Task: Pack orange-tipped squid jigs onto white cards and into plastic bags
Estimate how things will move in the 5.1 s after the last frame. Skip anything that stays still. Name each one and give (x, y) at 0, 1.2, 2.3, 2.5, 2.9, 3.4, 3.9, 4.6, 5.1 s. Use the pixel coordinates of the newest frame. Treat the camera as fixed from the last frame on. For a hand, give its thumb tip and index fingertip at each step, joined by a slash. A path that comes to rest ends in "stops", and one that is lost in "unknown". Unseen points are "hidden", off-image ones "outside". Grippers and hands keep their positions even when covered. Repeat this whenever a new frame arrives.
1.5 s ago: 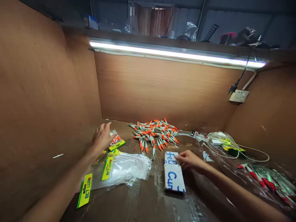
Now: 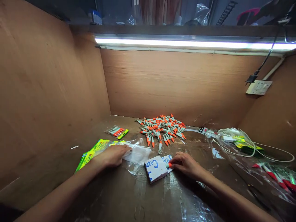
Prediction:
white card sleeve with blue lettering: (159, 167) (167, 179) (165, 181) (165, 181) (166, 181) (169, 167) (165, 168) (167, 172) (169, 167)
orange-tipped squid jig: (170, 165) (171, 189) (170, 191) (170, 191) (172, 190) (174, 177) (174, 180) (173, 183) (174, 176)
orange-tipped squid jig: hidden hidden hidden (167, 120) (175, 132) (182, 156) (175, 177) (173, 177) (174, 172)
right hand: (172, 165)/(170, 166) (169, 115)/(168, 116) (166, 126)/(166, 124) (166, 121)/(167, 121) (175, 134)/(177, 134) (191, 162)/(186, 160) (176, 175)/(174, 173) (168, 125)/(165, 122) (191, 151)/(189, 150)

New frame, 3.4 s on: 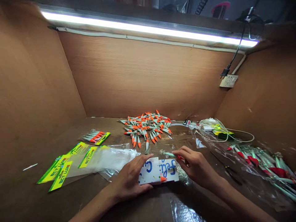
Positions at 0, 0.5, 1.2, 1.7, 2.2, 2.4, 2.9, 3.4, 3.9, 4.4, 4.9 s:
white card sleeve with blue lettering: (157, 171) (153, 173) (157, 177) (158, 171) (158, 169) (158, 170) (156, 177) (158, 178) (157, 180) (159, 179) (159, 179)
orange-tipped squid jig: (163, 179) (163, 184) (162, 187) (163, 179) (164, 177) (164, 178) (165, 187) (163, 188) (163, 190) (165, 189) (165, 188)
orange-tipped squid jig: (170, 155) (164, 179) (162, 181) (163, 174) (163, 172) (163, 172) (164, 180) (163, 182) (163, 184) (165, 183) (165, 182)
orange-tipped squid jig: hidden hidden hidden (170, 148) (173, 153) (169, 158) (164, 175) (163, 176) stops
orange-tipped squid jig: hidden hidden hidden hidden hidden hidden hidden hidden (161, 120) (172, 140) (174, 144)
left hand: (149, 187)/(154, 157) (150, 190)/(156, 158) (149, 197)/(155, 160) (150, 189)/(153, 156) (150, 186)/(153, 154) (150, 187)/(153, 155) (151, 197)/(156, 159) (151, 201)/(154, 160) (151, 202)/(155, 161) (150, 197)/(156, 161) (150, 197)/(156, 160)
right hand: (179, 159)/(174, 158) (165, 177)/(162, 175) (154, 124)/(151, 120) (178, 149)/(176, 147) (180, 148)/(178, 153) (175, 156)/(174, 158) (165, 169)/(163, 171) unknown

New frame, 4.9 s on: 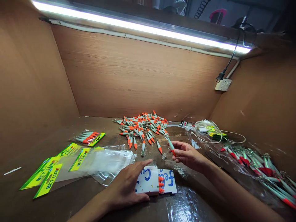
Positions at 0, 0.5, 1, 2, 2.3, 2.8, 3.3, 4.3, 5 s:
white card sleeve with blue lettering: (155, 181) (155, 180) (154, 182) (154, 181) (154, 180) (154, 180) (155, 182) (164, 161) (175, 177)
clear bag with yellow header: (99, 162) (99, 162) (99, 162) (99, 162) (99, 162) (99, 162) (99, 162) (114, 170) (132, 169)
orange-tipped squid jig: (171, 146) (164, 173) (160, 176) (160, 175) (160, 174) (161, 174) hidden hidden hidden
orange-tipped squid jig: (159, 146) (159, 146) (159, 146) (165, 157) (165, 158) (162, 169) hidden hidden hidden
left hand: (145, 200)/(152, 162) (146, 201)/(153, 160) (146, 203)/(151, 161) (147, 203)/(151, 168) (147, 200)/(149, 169) (147, 199)/(150, 168) (140, 174)/(143, 157) (127, 141)/(123, 146) (153, 183)/(148, 172)
right hand: (175, 150)/(170, 145) (169, 174)/(166, 174) (162, 165)/(160, 167) (172, 160)/(173, 161) (174, 161)/(174, 163) (165, 170)/(164, 172) (160, 176)/(153, 157) (177, 170)/(173, 158) (193, 189)/(181, 169)

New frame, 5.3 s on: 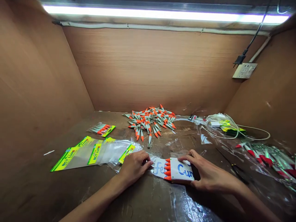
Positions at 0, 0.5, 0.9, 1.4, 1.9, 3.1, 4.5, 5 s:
white card sleeve with blue lettering: (174, 170) (171, 168) (164, 167) (162, 167) (161, 168) (167, 164) (164, 169) (164, 168)
clear bag with yellow header: (135, 158) (133, 158) (132, 158) (131, 159) (131, 161) (131, 165) (133, 168) (134, 167)
left hand: (152, 162)/(150, 163) (155, 179)/(155, 161) (153, 183)/(153, 162) (147, 180)/(149, 162) (145, 168)/(144, 168) (152, 168)/(151, 170) (150, 161)/(150, 160) (151, 159)/(152, 161)
right hand: (190, 183)/(180, 162) (186, 181)/(175, 160) (178, 180)/(171, 160) (176, 182)/(170, 161) (174, 184)/(167, 162) (178, 175)/(170, 159) (178, 182)/(169, 163) (179, 181)/(170, 162)

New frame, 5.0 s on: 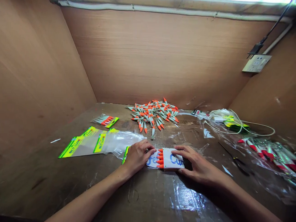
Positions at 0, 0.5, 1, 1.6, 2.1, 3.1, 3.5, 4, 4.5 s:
white card sleeve with blue lettering: (168, 158) (169, 155) (176, 145) (175, 153) (170, 157) (172, 160) (167, 158) (168, 158) (180, 158)
clear bag with yellow header: (138, 157) (146, 153) (137, 145) (142, 148) (137, 151) (135, 161) (150, 156) (148, 156) (144, 154)
left hand: (155, 150)/(155, 152) (151, 158)/(152, 139) (142, 138)/(142, 140) (156, 170)/(157, 155) (165, 172)/(160, 154) (167, 166)/(162, 166) (157, 170)/(158, 146) (163, 175)/(163, 146) (181, 173)/(177, 148)
right hand: (182, 170)/(173, 153) (182, 166)/(176, 146) (188, 157)/(183, 139) (188, 163)/(181, 143) (179, 169)/(174, 146) (178, 172)/(170, 146) (178, 172)/(170, 155) (177, 171)/(171, 155) (181, 173)/(182, 143)

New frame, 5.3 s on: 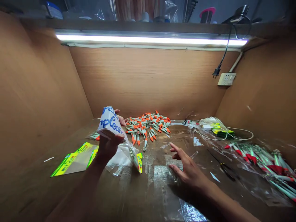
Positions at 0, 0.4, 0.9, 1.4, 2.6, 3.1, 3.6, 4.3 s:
white card sleeve with blue lettering: (110, 123) (116, 122) (107, 147) stops
clear bag with yellow header: (129, 151) (121, 169) (121, 173) (124, 153) (148, 171) (148, 169) (150, 167) (150, 172)
left hand: (125, 133)/(123, 121) (123, 130)/(120, 119) (111, 138)/(106, 129) (104, 131)/(126, 130) (145, 147)/(146, 155) (141, 143)/(150, 142) (144, 143)/(150, 139) (150, 149)/(152, 153)
right hand: (173, 165)/(172, 144) (171, 167)/(167, 151) (100, 165)/(103, 164) (127, 129)/(131, 132) (143, 145)/(144, 148) (191, 125)/(190, 126) (151, 145)/(154, 149) (155, 149)/(156, 153)

